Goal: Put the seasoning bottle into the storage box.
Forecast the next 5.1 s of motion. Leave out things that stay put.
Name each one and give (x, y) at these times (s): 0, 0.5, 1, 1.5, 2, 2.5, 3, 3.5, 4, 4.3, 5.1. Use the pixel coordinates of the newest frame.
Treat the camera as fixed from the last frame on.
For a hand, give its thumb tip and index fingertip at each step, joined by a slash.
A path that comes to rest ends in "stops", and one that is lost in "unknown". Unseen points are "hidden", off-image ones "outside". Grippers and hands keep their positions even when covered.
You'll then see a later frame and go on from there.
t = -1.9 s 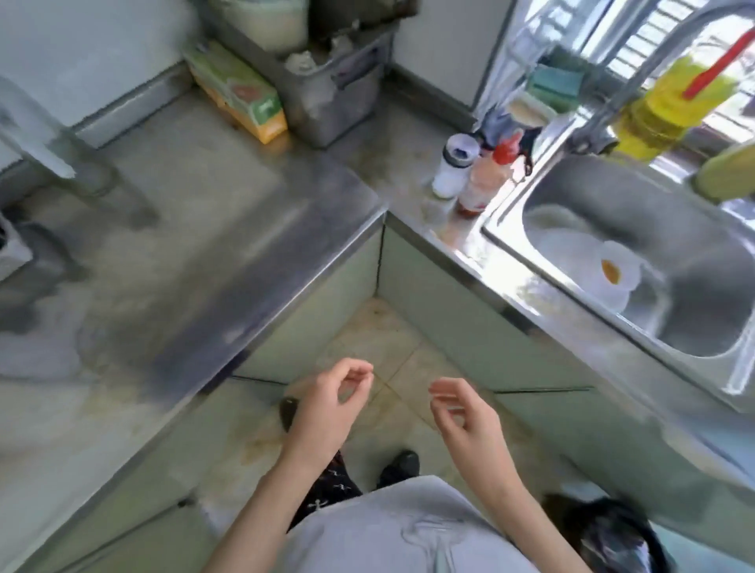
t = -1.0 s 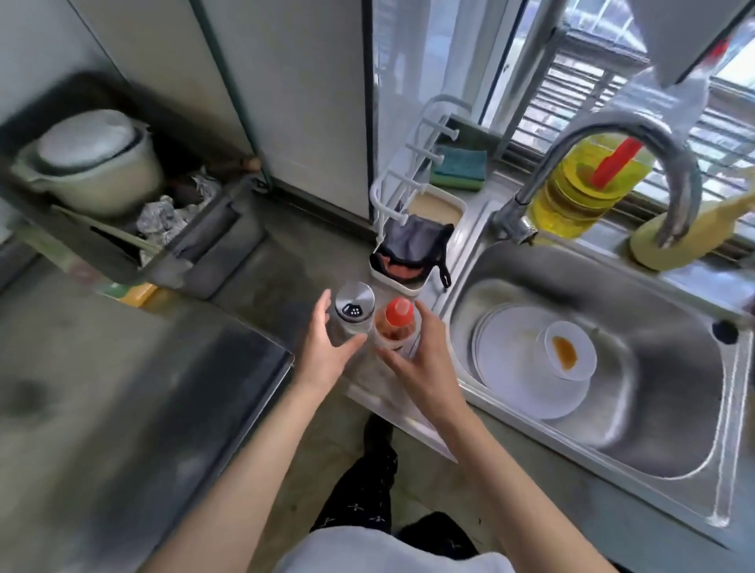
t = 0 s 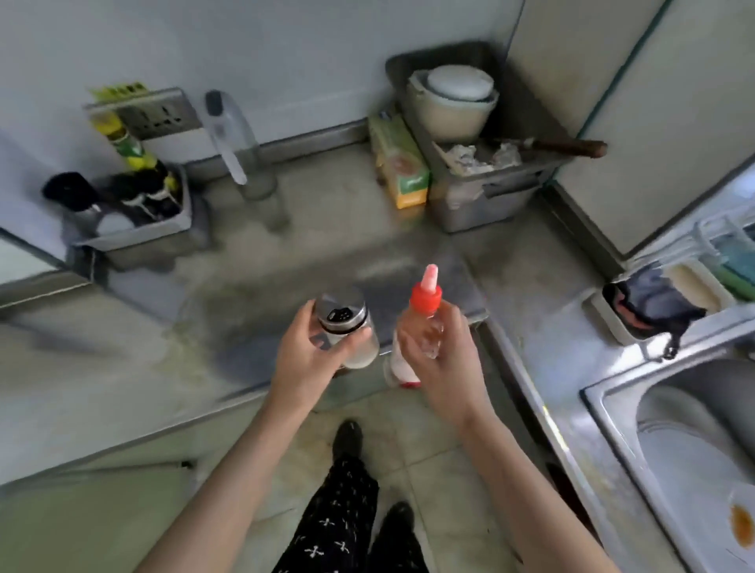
glass shaker with steel lid: (348, 330) (102, 290) (35, 228) outside (25, 146) (36, 159) (65, 171) (76, 179) stops
squeeze bottle with red nozzle cap: (416, 334) (162, 276) (91, 190) (54, 128) (75, 135) (90, 152) (93, 168) (104, 167) stops
salt grinder with black top: (88, 204) (88, 204) (88, 204) (88, 204) (88, 204) (88, 204) (88, 204) (88, 204) (77, 205) (75, 205) (69, 206)
left hand: (377, 338)/(348, 306) (125, 289)/(97, 274) (48, 224)/(16, 208) (4, 137)/outside (39, 144)/(4, 130) (47, 158)/(5, 135) (74, 170)/(39, 151) (58, 167)/(48, 165) (96, 209)/(43, 178) (93, 210)/(37, 179) (50, 297)/(52, 292)
right hand: (399, 336)/(414, 311) (135, 284)/(155, 255) (69, 198)/(83, 171) (31, 139)/(49, 107) (61, 145)/(66, 116) (67, 159)/(77, 140) (82, 165)/(68, 139) (97, 176)/(76, 130) (133, 208)/(118, 181) (149, 212)/(124, 189) (119, 236)/(92, 214)

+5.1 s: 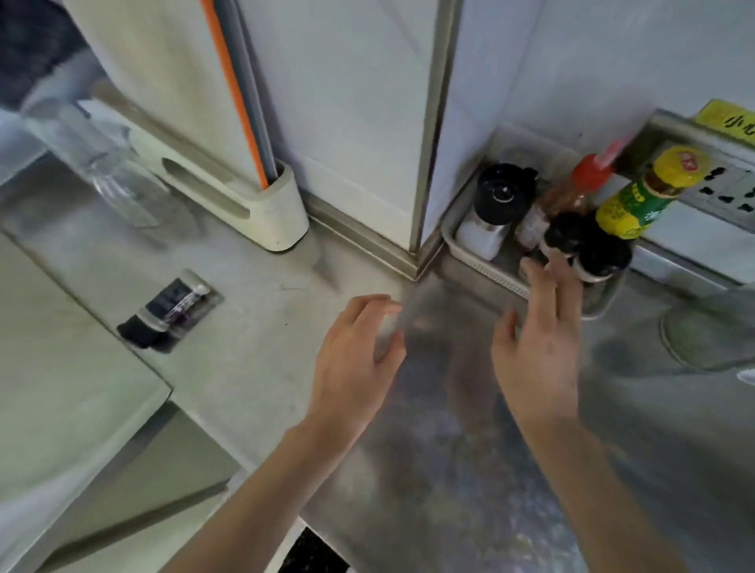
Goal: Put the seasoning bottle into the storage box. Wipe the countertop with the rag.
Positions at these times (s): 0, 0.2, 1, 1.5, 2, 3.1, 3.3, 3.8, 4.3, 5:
small spice jar with black cap: (165, 312) (165, 312) (306, 337) (504, 285) (532, 237) (524, 244) (524, 244) (524, 244) hidden hidden
left hand: (402, 331)/(400, 308) (265, 351)/(262, 324) (287, 344)/(260, 335) (522, 298)/(525, 246) (543, 245)/(548, 195) (543, 301)/(542, 254) (512, 414)/(506, 389) outside unknown
right hand: (520, 308)/(525, 261) (429, 347)/(422, 314) (311, 359)/(320, 307) (482, 294)/(506, 269) (591, 290)/(628, 237) (582, 331)/(617, 286) (588, 446)/(608, 417) outside unknown

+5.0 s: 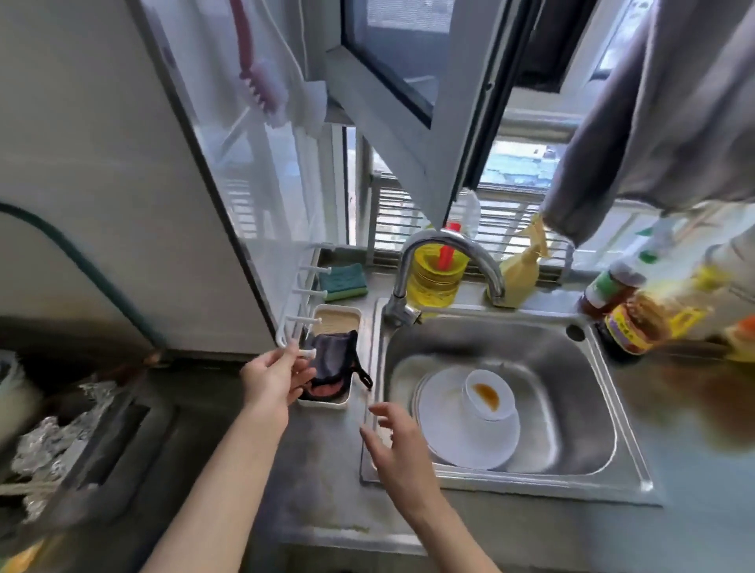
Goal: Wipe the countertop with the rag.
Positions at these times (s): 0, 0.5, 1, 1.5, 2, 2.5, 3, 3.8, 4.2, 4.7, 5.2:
dark gray rag: (334, 362) (334, 362) (334, 356) (332, 358) (340, 369) (435, 500) (469, 562) (697, 513) (693, 505) stops
large soy sauce bottle with yellow cap and handle: (649, 319) (649, 319) (649, 319) (649, 319) (649, 319) (649, 319) (649, 319) (649, 319) (645, 313) (656, 344) outside
left hand: (296, 339)/(300, 349) (299, 335)/(302, 340) (297, 337)/(301, 341) (294, 336)/(299, 341) (285, 355)/(300, 362) (415, 458)/(428, 450) (452, 491)/(460, 496) (653, 513)/(628, 460) (654, 505)/(652, 488) (667, 448)/(615, 423) outside
right hand: (360, 424)/(366, 405) (372, 425)/(373, 408) (347, 353)/(365, 352) (352, 358)/(355, 359) (363, 355)/(366, 358) (470, 489)/(479, 493) (489, 542)/(480, 514) (696, 484)/(702, 478) (679, 315)/(687, 318) (725, 334)/(731, 345) outside

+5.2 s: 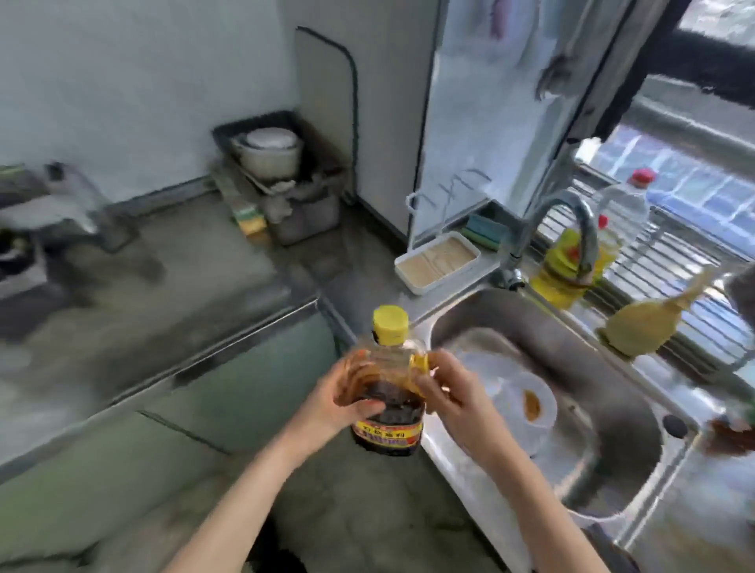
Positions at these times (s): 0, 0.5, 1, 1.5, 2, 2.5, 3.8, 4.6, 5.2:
large soy sauce bottle with yellow cap and handle: (389, 388) (103, 347) (31, 262) (46, 228) (28, 217) (20, 203) (21, 211) (21, 211) hidden
left hand: (394, 408)/(375, 360) (68, 356)/(81, 326) (9, 291)/outside (17, 290)/(10, 282) (14, 283)/(9, 283) (10, 280)/(9, 284) (11, 280)/(1, 275) (191, 441)/(200, 434) (493, 502)/(499, 490)
right hand: (414, 372)/(420, 379) (95, 326)/(98, 328) (33, 252)/(36, 254) (46, 219)/(48, 220) (25, 219)/(32, 223) (18, 211)/(33, 211) (60, 219)/(64, 185) (232, 492)/(254, 479) (560, 568)/(591, 571)

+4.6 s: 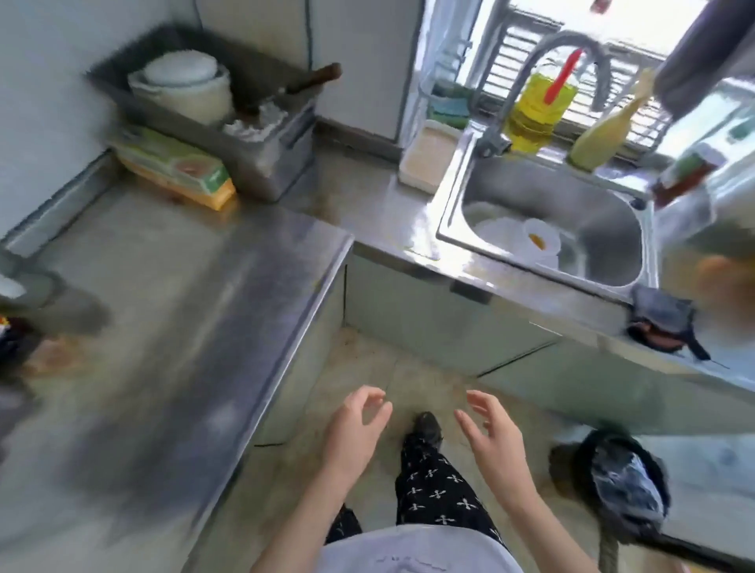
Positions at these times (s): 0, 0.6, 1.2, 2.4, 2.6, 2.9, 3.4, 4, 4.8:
dark gray rag: (663, 320) (663, 320) (684, 310) outside outside outside outside outside (754, 282)
left hand: (391, 405)/(387, 396) (617, 302)/(610, 294) (657, 281)/(652, 284) outside outside/(743, 346) outside/(741, 344) (746, 353)/(734, 339) (704, 325)/(687, 315) (693, 332)/(686, 315)
right hand: (454, 415)/(459, 396) (659, 317)/(669, 309) (673, 317)/(683, 308) outside outside outside outside (751, 274)/outside (731, 275)/(736, 259)

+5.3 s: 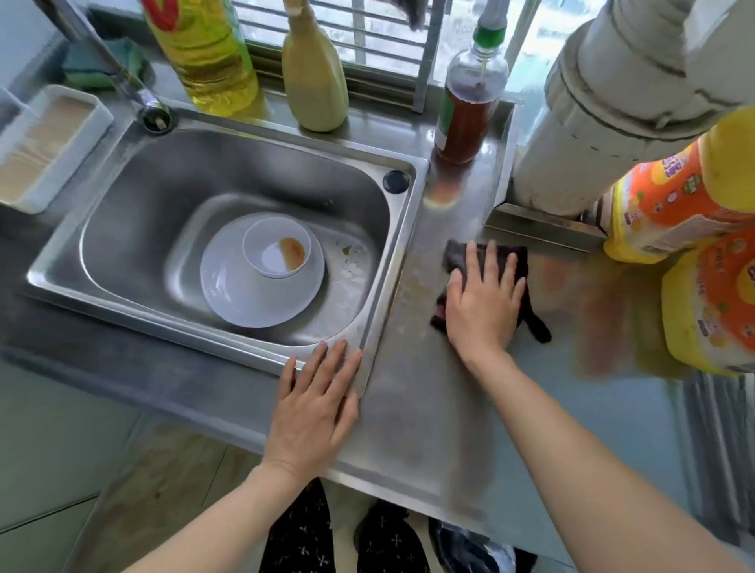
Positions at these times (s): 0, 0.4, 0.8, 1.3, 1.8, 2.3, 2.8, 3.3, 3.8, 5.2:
dark gray rag: (484, 286) (401, 300) (425, 196) (418, 271) (416, 441) (402, 460) (522, 489) (539, 388) (501, 330) (497, 364)
left hand: (351, 391)/(356, 351) (349, 390)/(352, 352) (353, 390)/(352, 354) (342, 391)/(343, 352) (320, 422)/(323, 372) (347, 476)/(337, 377) (366, 465)/(363, 389) (443, 424)/(445, 379) (445, 420)/(442, 380) (541, 372)/(535, 326)
right hand: (456, 271)/(472, 242) (370, 299)/(362, 274) (397, 195)/(394, 167) (381, 280)/(381, 257) (378, 449)/(383, 400) (359, 457)/(372, 407) (480, 467)/(506, 427) (500, 374)/(514, 338) (468, 340)/(465, 303) (577, 369)/(587, 332)

